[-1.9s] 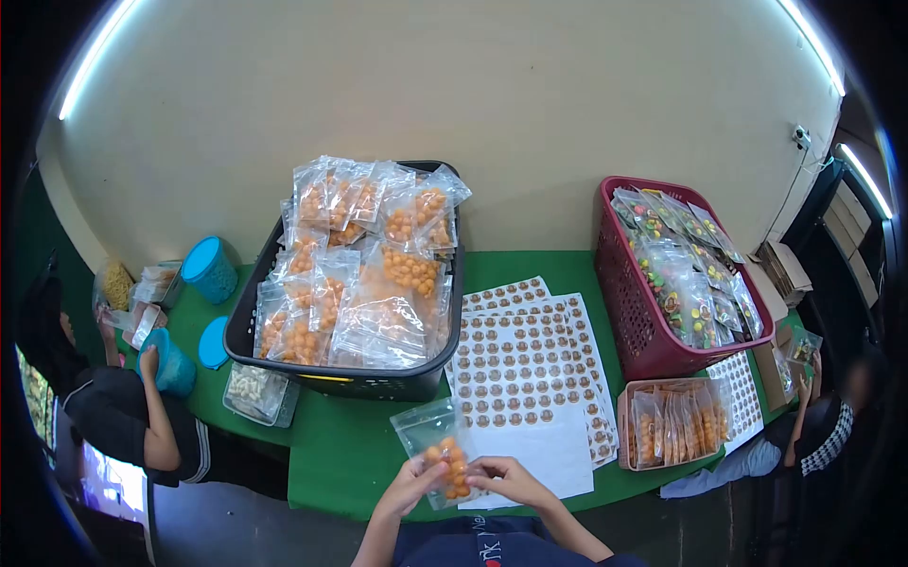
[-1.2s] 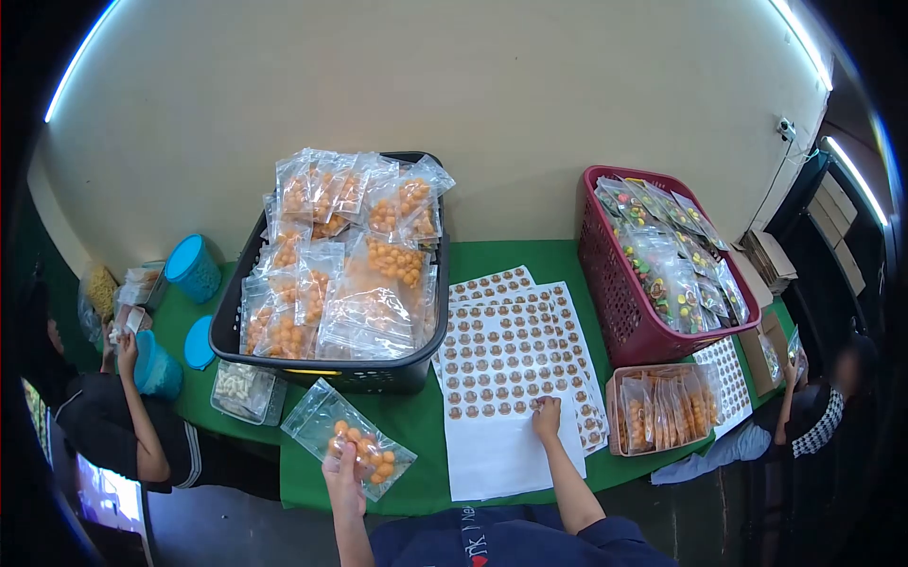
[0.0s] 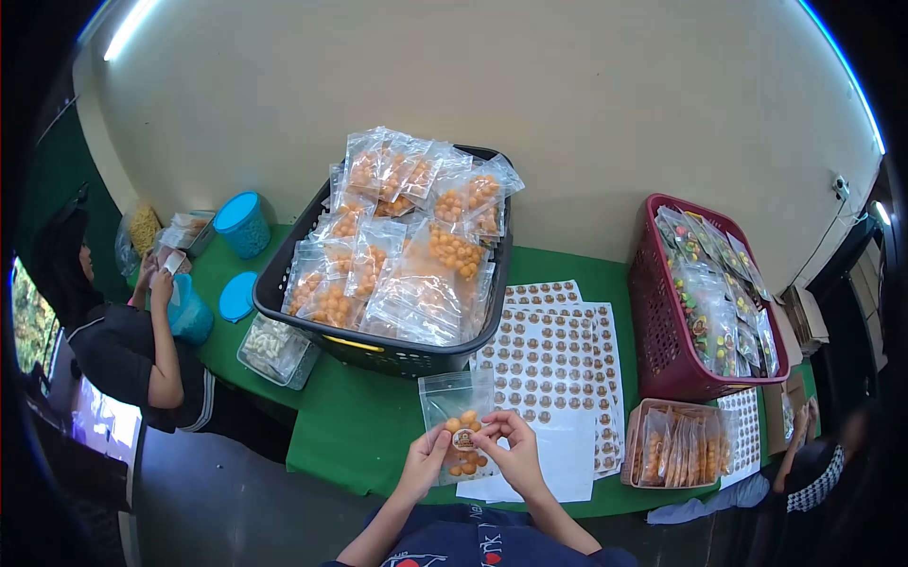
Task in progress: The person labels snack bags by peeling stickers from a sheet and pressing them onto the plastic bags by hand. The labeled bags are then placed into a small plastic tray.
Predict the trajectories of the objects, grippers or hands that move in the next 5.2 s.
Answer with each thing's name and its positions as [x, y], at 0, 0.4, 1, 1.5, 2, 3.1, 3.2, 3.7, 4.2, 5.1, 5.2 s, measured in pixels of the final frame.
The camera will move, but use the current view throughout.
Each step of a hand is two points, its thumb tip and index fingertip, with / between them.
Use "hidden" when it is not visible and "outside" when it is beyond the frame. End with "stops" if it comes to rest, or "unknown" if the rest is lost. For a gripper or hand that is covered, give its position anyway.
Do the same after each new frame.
clear bag of orange snack balls: [458, 427] [458, 428] [447, 421] [463, 427] [491, 437] [623, 469] [638, 466] [639, 473] [642, 469] [664, 466] [660, 472]
round brown label sticker: [463, 439] [460, 440] [451, 433] [469, 443] [503, 455] [670, 489] [681, 484] [684, 488] [680, 482] [711, 482] [709, 488]
left hand: [446, 433]/[460, 426] [451, 438]/[459, 428] [451, 435]/[453, 419] [460, 439]/[465, 423] [488, 447]/[488, 436] [621, 476]/[616, 467] [629, 481]/[624, 472] [632, 494]/[627, 485] [635, 481]/[630, 480] [662, 454]/[657, 447] [664, 450]/[661, 444]
right hand: [475, 439]/[485, 422] [472, 438]/[484, 420] [468, 439]/[490, 412] [488, 434]/[491, 424] [505, 442]/[506, 435] [640, 473]/[636, 464] [651, 473]/[648, 458] [654, 490]/[650, 470] [653, 475]/[649, 470] [667, 477]/[661, 465] [660, 481]/[658, 466]

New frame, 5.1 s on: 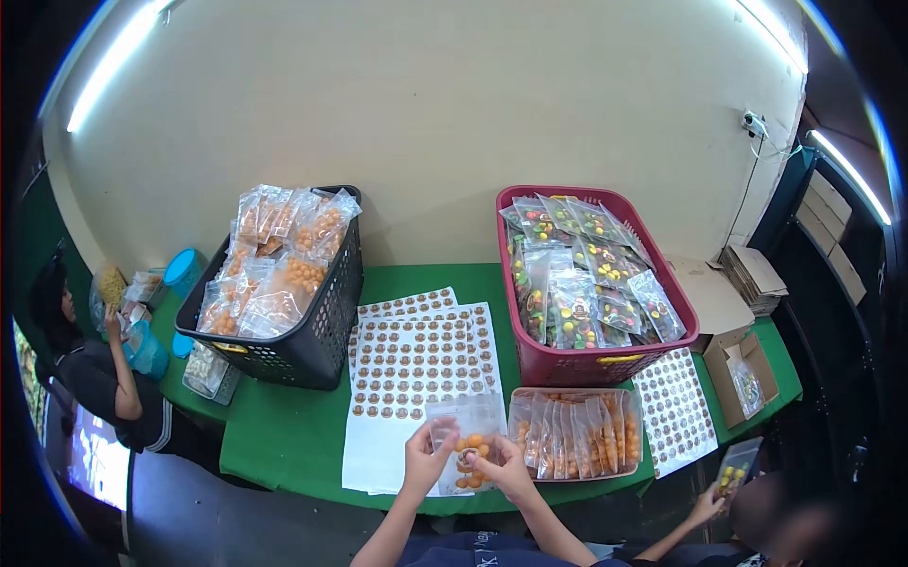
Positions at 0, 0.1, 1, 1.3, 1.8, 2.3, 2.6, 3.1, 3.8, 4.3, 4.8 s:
clear bag of orange snack balls: [467, 445] [460, 451] [473, 455] [466, 460] [460, 432] [458, 442] [465, 448] [463, 452] [463, 436] [415, 405] [483, 422]
left hand: [454, 431]/[455, 425] [448, 425]/[451, 420] [457, 431]/[456, 428] [441, 423]/[448, 422] [472, 448]/[457, 414] [455, 437]/[456, 433] [465, 442]/[467, 436] [459, 442]/[458, 439] [433, 434]/[435, 427] [429, 440]/[418, 411] [452, 446]/[462, 425]
right hand: [470, 457]/[469, 445] [467, 462]/[467, 446] [492, 427]/[487, 424] [496, 425]/[484, 425] [473, 433]/[468, 418] [476, 435]/[481, 422] [477, 438]/[478, 435] [475, 440]/[477, 436] [491, 432]/[493, 432] [420, 430]/[427, 408] [478, 442]/[476, 430]

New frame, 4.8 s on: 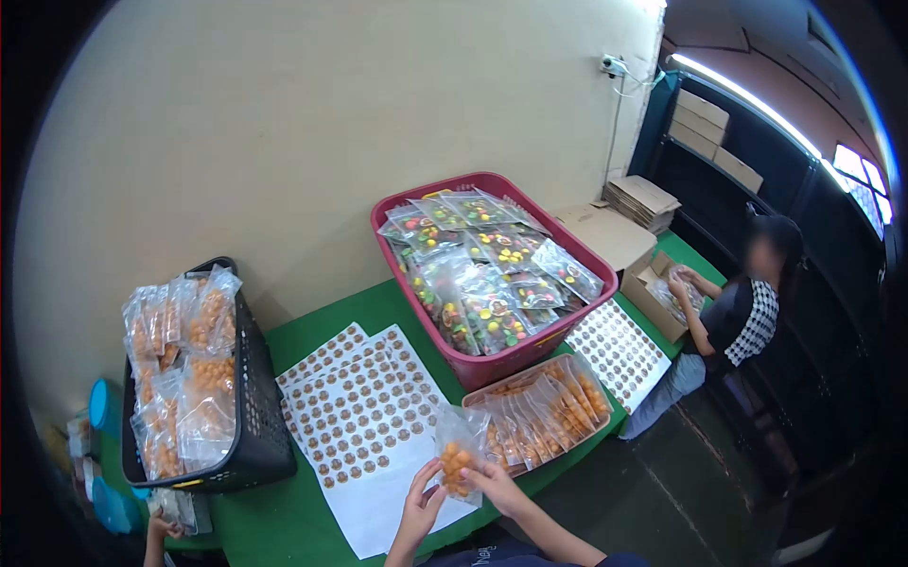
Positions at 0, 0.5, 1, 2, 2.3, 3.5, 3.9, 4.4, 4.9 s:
clear bag of orange snack balls: [458, 454] [578, 397] [616, 356] [593, 381] [589, 378] [588, 387] stops
left hand: [443, 488]/[440, 465] [454, 462]/[454, 453] [543, 401]/[530, 383] [604, 395]/[590, 371] [597, 392]/[586, 370] [510, 424]/[489, 408] [414, 507]/[388, 495] outside outside
right hand: [463, 472]/[454, 461] [586, 411]/[583, 398] [623, 364]/[616, 361] [599, 385]/[597, 382] [594, 395]/[592, 376] [599, 369]/[608, 345] [524, 413]/[522, 381] [411, 470]/[403, 448] [314, 496]/[307, 489]

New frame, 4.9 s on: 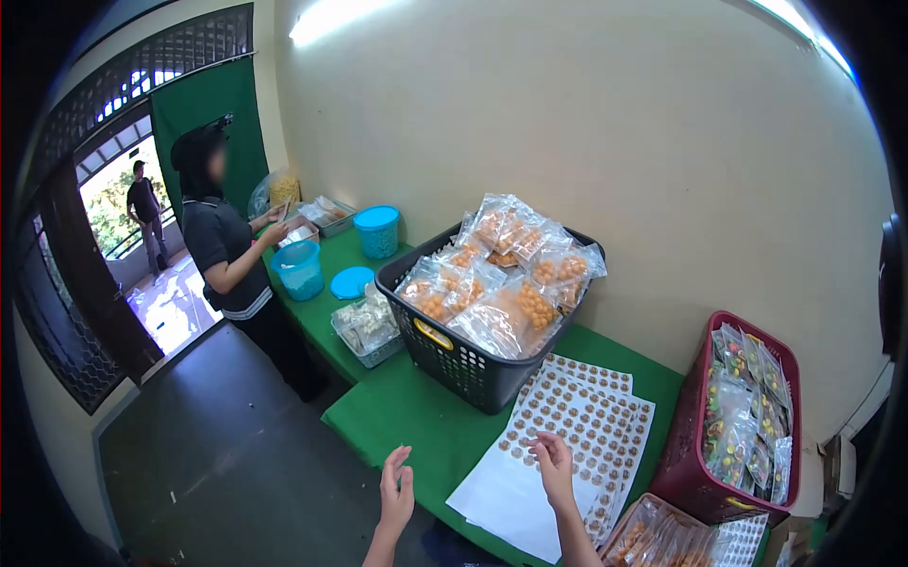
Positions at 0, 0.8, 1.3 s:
left hand: [409, 467]/[402, 449] [465, 303]/[454, 286] [468, 309]/[460, 289]
right hand: [539, 444]/[536, 436] [592, 459]/[592, 454] [628, 504]/[630, 502]

